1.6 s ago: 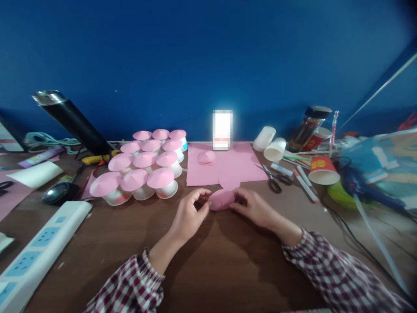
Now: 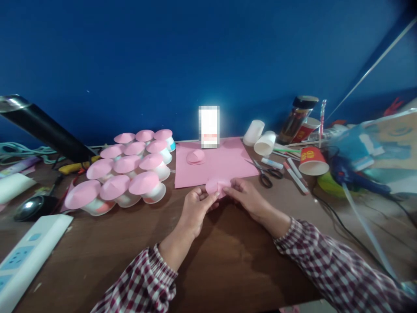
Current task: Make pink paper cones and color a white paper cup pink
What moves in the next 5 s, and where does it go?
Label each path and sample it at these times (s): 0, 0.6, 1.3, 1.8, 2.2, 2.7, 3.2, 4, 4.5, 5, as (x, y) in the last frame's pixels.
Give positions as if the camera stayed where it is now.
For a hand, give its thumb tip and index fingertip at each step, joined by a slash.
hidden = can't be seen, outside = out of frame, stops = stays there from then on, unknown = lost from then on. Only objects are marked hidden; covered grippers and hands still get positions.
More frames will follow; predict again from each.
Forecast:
pink paper disc shaped into a cone: (218, 188) (220, 189) (220, 190) (222, 191) (223, 192) (220, 190) (222, 190) (205, 158) (196, 156) (196, 156)
left hand: (221, 192)/(217, 189) (222, 197)/(217, 188) (221, 195)/(211, 180) (225, 200)/(214, 184) (225, 202)/(215, 185) (224, 198)/(211, 183) (223, 201)/(212, 183) (221, 204)/(215, 187) (220, 206)/(224, 196) (207, 196)/(210, 185)
right hand: (223, 188)/(231, 191) (224, 195)/(224, 184) (223, 196)/(224, 182) (224, 195)/(225, 179) (224, 195)/(225, 178) (224, 196)/(226, 177) (224, 194)/(226, 178) (207, 154)/(209, 142) (212, 164)/(212, 154) (273, 162)/(272, 155)

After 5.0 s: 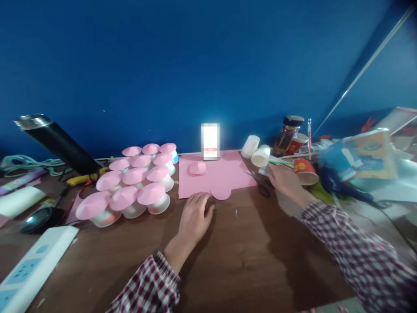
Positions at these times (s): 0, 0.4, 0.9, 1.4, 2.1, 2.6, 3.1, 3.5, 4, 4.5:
pink paper disc shaped into a cone: (221, 191) (222, 193) (212, 211) stops
white and blue glue stick: (264, 172) (268, 173) (231, 199) (224, 201) (211, 209) (205, 215) (207, 216) (213, 215) (207, 210) (206, 217)
left hand: (210, 205)/(213, 195) (222, 212)/(224, 200) (211, 224)/(212, 221) (206, 223)/(206, 210) (198, 217)/(206, 212) stops
right hand: (269, 173)/(268, 167) (269, 174)/(268, 170) (232, 197)/(232, 203) (233, 198)/(232, 202) (215, 211)/(215, 211) (207, 222)/(207, 218) (208, 222)/(210, 219) (215, 214)/(222, 220) (210, 213)/(211, 211) (207, 223)/(208, 219)

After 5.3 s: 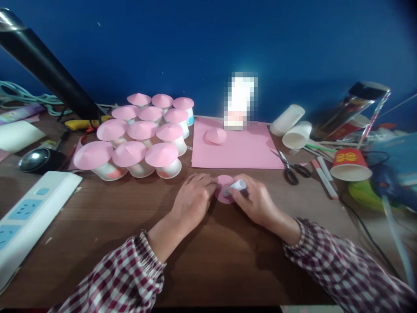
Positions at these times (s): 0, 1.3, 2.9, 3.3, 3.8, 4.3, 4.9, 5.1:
white and blue glue stick: (236, 187) (237, 189) (246, 181) (233, 191) (271, 165) (293, 158) (299, 156) (299, 156)
left hand: (213, 191)/(221, 187) (212, 190)/(221, 187) (213, 191)/(221, 188) (213, 191)/(220, 186) (214, 190)/(220, 188) (214, 188)/(213, 176) (214, 188)/(216, 179) (214, 188)/(216, 174)
right hand: (231, 189)/(231, 187) (232, 188)/(235, 191) (244, 174)/(242, 184) (227, 195)/(230, 196) (274, 167)/(272, 160) (293, 159)/(291, 154) (246, 183)/(243, 175) (227, 189)/(226, 182)

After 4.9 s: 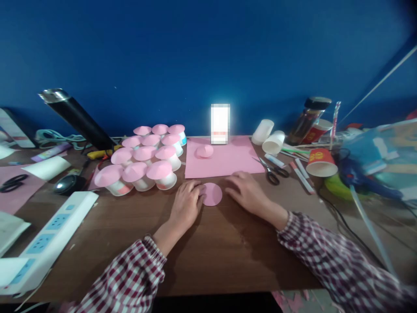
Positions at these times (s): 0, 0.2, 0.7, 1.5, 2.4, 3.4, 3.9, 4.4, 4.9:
pink paper disc shaped into a cone: (211, 194) (210, 193) (217, 183) (225, 171) (225, 174) (224, 172) (223, 173) (223, 174) (220, 172)
left hand: (204, 194)/(206, 187) (203, 194)/(204, 182) (210, 185)/(210, 188) (223, 178)/(223, 181) (221, 181)/(223, 183) (223, 179)/(224, 182) stops
right hand: (229, 187)/(227, 181) (214, 193)/(214, 188) (222, 187)/(222, 186) (230, 174)/(232, 178) (231, 175)/(231, 178) (229, 171)/(235, 176) (229, 170)/(237, 177) (228, 171)/(236, 176) (226, 174)/(228, 173)

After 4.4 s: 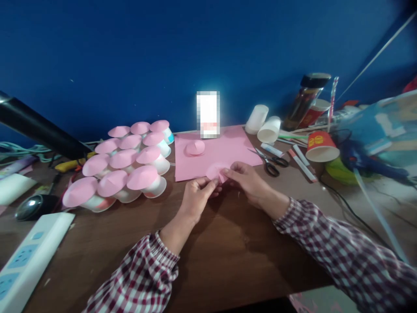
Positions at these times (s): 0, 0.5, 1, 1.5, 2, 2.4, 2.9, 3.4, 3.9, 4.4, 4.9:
pink paper disc shaped into a cone: (218, 173) (214, 171) (214, 179) (214, 181) (211, 180) (211, 180) (213, 183) (212, 183) (211, 181) (222, 152) (192, 143)
left hand: (221, 179)/(221, 183) (221, 180)/(220, 183) (216, 179)/(211, 171) (215, 181)/(206, 169) (213, 179)/(202, 168) (212, 178)/(202, 168) (213, 180)/(203, 169) (213, 180)/(202, 170) (211, 178)/(201, 170) (206, 179)/(202, 171) (209, 179)/(206, 172)
right hand: (222, 170)/(232, 174) (221, 174)/(223, 171) (218, 185)/(222, 172) (215, 186)/(218, 174) (214, 187)/(217, 174) (215, 184)/(217, 173) (215, 185)/(216, 172) (214, 186)/(215, 173) (215, 182)/(216, 172) (228, 151)/(228, 139) (188, 145)/(193, 140)

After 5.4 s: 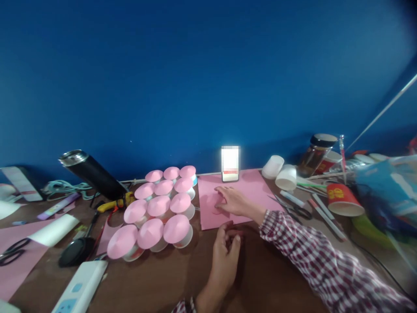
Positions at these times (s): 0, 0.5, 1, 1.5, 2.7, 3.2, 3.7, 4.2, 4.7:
pink paper disc shaped into a cone: (219, 199) (217, 200) (221, 202) (242, 229) (244, 229) (235, 228) (241, 231) (240, 234) (240, 234)
left hand: (239, 233)/(233, 222) (239, 235)/(235, 225) (233, 233)/(230, 226) (236, 226)/(228, 215) (246, 231)/(231, 216) (237, 231)/(225, 213) (242, 233)/(233, 215) (239, 235)/(234, 219) (239, 235)/(233, 219)
right hand: (217, 205)/(215, 190) (217, 208)/(217, 196) (221, 209)/(220, 192) (251, 232)/(240, 211) (252, 236)/(246, 216) (252, 239)/(251, 245) (253, 235)/(247, 247) (254, 237)/(252, 253) (251, 237)/(251, 252)

